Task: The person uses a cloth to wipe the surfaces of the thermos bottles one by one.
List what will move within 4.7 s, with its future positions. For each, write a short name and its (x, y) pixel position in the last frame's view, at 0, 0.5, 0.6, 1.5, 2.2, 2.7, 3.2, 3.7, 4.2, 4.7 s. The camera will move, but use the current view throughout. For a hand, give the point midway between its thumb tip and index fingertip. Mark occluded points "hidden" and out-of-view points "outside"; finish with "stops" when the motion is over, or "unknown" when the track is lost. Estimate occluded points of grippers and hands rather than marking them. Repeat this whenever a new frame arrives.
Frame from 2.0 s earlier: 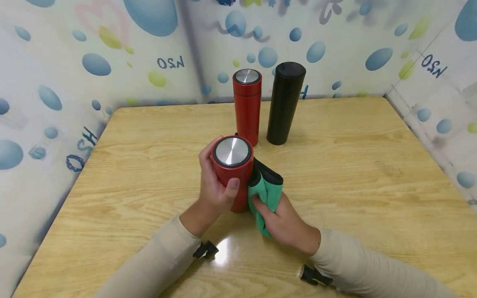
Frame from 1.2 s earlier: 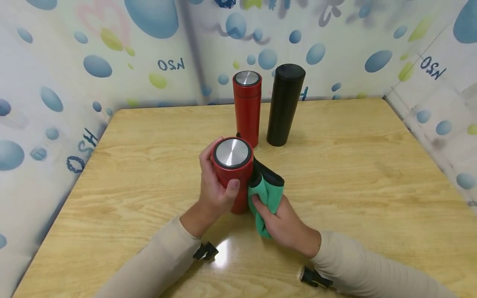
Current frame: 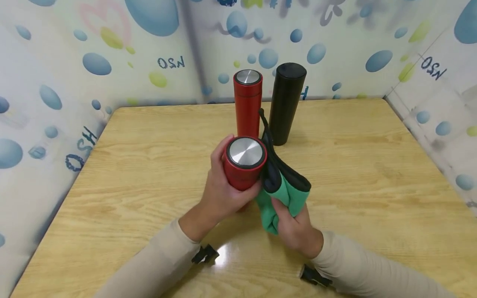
red thermos with silver top: (241, 179) (241, 176) (238, 174) (228, 180) (227, 179) (237, 180) (235, 179) (232, 180) stops
green cloth with black trim: (284, 190) (291, 181) (290, 181) (285, 180) (282, 180) (289, 181) (286, 182) stops
left hand: (243, 160) (254, 160) (255, 160) (255, 168) (252, 166) (259, 171) stops
right hand: (265, 190) (278, 189) (275, 186) (275, 169) (270, 173) (277, 169) (275, 171) (276, 165) stops

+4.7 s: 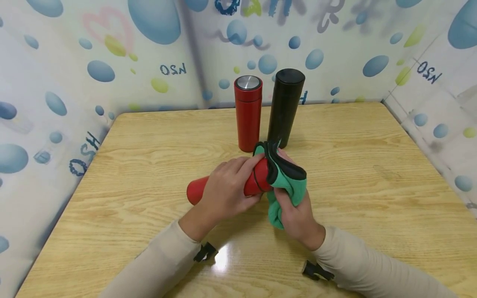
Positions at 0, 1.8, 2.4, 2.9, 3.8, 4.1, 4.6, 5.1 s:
red thermos with silver top: (232, 182) (239, 183) (247, 185) (250, 184) (243, 180) (242, 177) (250, 175) (252, 181)
green cloth with black trim: (284, 181) (290, 184) hidden hidden (274, 193) (275, 193) (282, 189) (287, 189)
left hand: (257, 173) (261, 175) (264, 178) (263, 175) (247, 162) (243, 158) (240, 155) (242, 164)

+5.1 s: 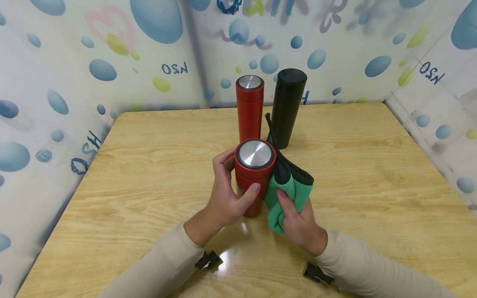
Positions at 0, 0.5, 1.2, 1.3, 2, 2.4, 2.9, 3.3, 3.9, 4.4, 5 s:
green cloth with black trim: (288, 190) (288, 190) (277, 193) stops
right hand: (271, 187) (269, 189) (260, 190) (260, 190) (260, 191) (259, 192) (256, 195) (255, 194) stops

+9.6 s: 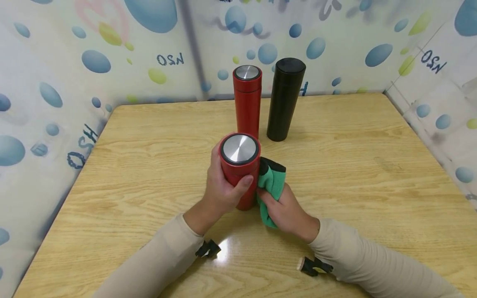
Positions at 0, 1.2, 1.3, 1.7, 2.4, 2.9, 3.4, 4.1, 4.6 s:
red thermos with silver top: (241, 174) (242, 173) (243, 173) (243, 173) (233, 163) (225, 169) (224, 176) (225, 166) (212, 159)
green cloth with black trim: (271, 186) (271, 186) (273, 186) (272, 186) (273, 181) (286, 165) (283, 169) (269, 175) (264, 188)
left hand: (237, 154) (235, 153) (235, 153) (239, 154) (240, 147) (248, 153) (252, 161) (232, 136) (188, 137)
right hand: (250, 186) (251, 184) (251, 184) (251, 185) (262, 171) (279, 160) (268, 170) (267, 166) (261, 172)

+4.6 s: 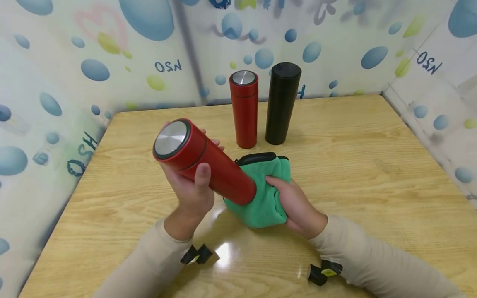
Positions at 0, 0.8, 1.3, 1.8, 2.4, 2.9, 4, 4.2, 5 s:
red thermos with silver top: (209, 164) (171, 131) (167, 126) stops
red thermos with silver top: (245, 110) (245, 110) (245, 110) (245, 110) (245, 110) (241, 121) (247, 168) stops
green cloth with black trim: (262, 191) (262, 190) (272, 185) (282, 180) (287, 173) (286, 174) (283, 169) (281, 170) (279, 177)
left hand: (184, 142) (155, 101) (153, 98) unknown
right hand: (259, 175) (268, 176) (278, 170) (291, 165) (298, 160) (297, 159) (274, 161) (269, 165) (259, 179)

